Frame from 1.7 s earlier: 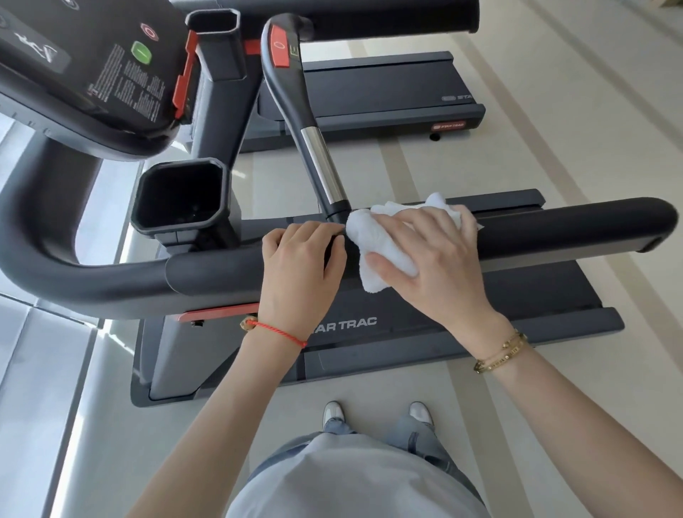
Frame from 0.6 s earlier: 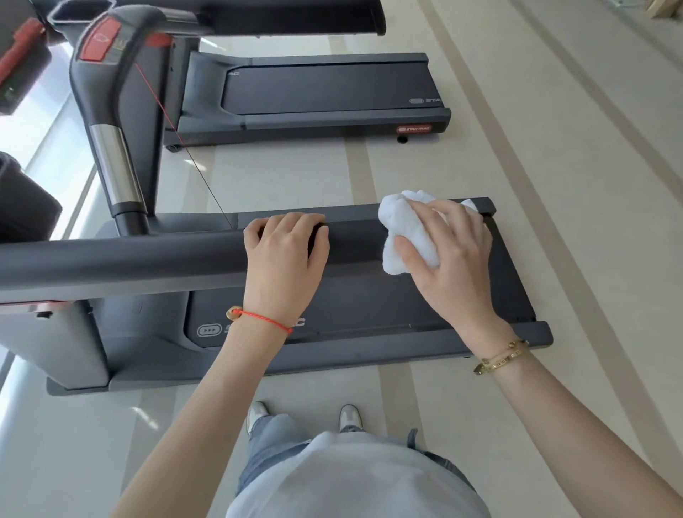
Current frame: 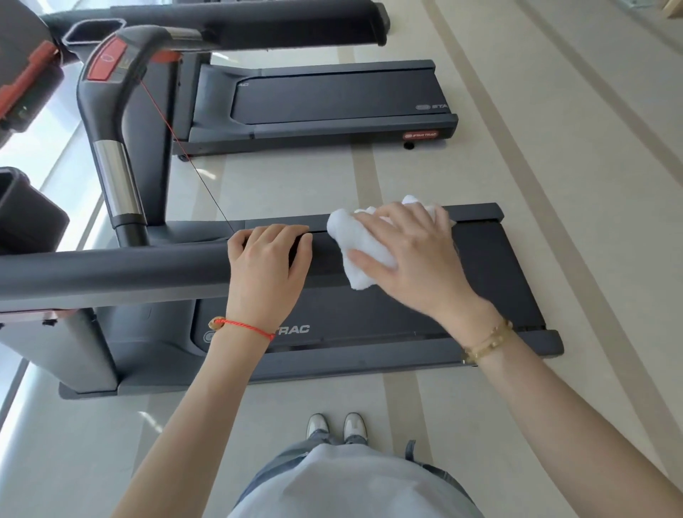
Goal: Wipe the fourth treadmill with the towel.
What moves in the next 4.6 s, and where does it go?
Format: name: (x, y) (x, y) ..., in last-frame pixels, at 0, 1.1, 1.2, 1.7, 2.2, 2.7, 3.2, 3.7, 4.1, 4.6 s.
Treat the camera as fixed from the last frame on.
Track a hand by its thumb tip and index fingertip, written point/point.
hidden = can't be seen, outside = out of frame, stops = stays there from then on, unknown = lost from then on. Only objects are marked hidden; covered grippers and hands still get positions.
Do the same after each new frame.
white towel: (370, 241) (185, 249) (162, 251) (115, 256) (105, 253) (111, 255) (260, 247) (378, 237) (416, 233) (427, 238)
left hand: (301, 235)/(304, 235) (106, 245)/(127, 248) (80, 248)/(103, 249) (1, 252)/(32, 250) outside/(30, 248) (29, 253)/(52, 247) (171, 244)/(186, 239) (287, 239)/(292, 233) (337, 231)/(340, 231) (335, 230)/(337, 233)
right hand: (354, 244)/(360, 221) (150, 244)/(181, 230) (125, 247)/(159, 230) (97, 267)/(110, 231) (81, 253)/(105, 228) (99, 268)/(97, 228) (244, 255)/(258, 220) (365, 241)/(378, 213) (414, 225)/(416, 210) (420, 237)/(421, 217)

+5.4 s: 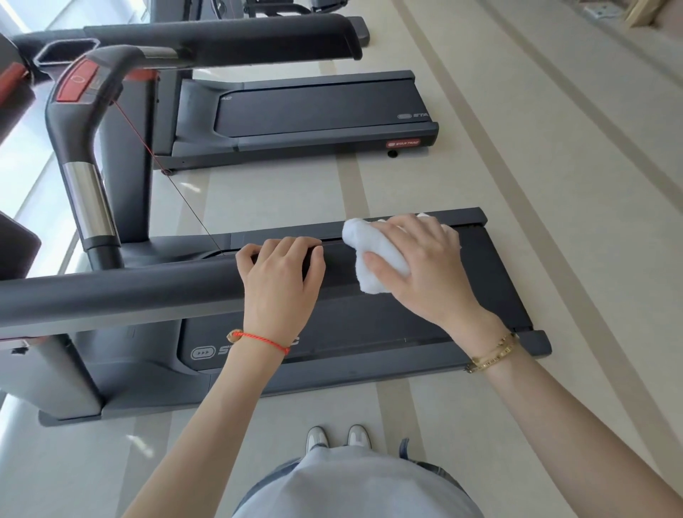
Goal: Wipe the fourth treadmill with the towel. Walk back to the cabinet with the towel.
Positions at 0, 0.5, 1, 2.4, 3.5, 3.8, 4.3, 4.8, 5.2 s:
white towel: (383, 253) (323, 256) (177, 268) (131, 334) outside outside outside outside outside
left hand: (310, 246)/(315, 248) (258, 255)/(267, 253) (108, 267)/(124, 269) (42, 301)/(62, 291) (519, 452)/(531, 446) (595, 406)/(604, 402) outside outside outside
right hand: (371, 249)/(373, 230) (307, 248)/(314, 236) (150, 265)/(172, 246) (114, 343)/(136, 303) outside outside outside outside outside

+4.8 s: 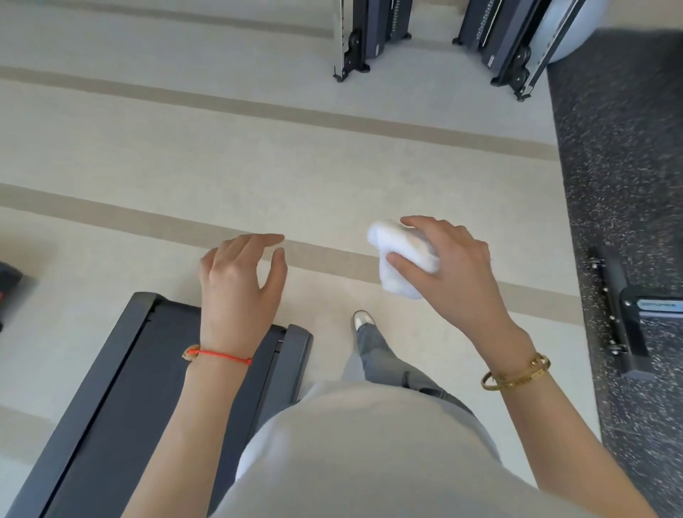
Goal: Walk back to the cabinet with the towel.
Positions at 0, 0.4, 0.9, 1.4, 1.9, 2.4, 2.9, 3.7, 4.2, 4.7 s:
white towel: (404, 257) (379, 113) (299, 48) outside outside outside outside outside outside outside
left hand: (272, 255)/(277, 246) (274, 129)/(277, 124) (215, 69)/(216, 68) outside outside outside outside outside outside outside
right hand: (394, 252)/(404, 222) (371, 109)/(372, 90) (290, 41)/(290, 31) outside outside outside outside outside outside outside

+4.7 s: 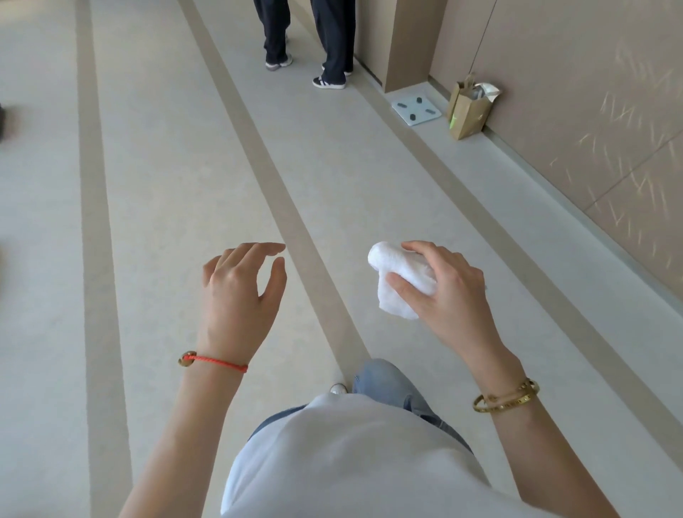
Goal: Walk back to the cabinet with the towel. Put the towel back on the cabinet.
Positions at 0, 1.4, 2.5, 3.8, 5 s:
white towel: (404, 278) (338, 3) outside outside outside
left hand: (274, 262)/(281, 254) outside outside outside outside
right hand: (393, 272)/(404, 249) outside outside outside outside

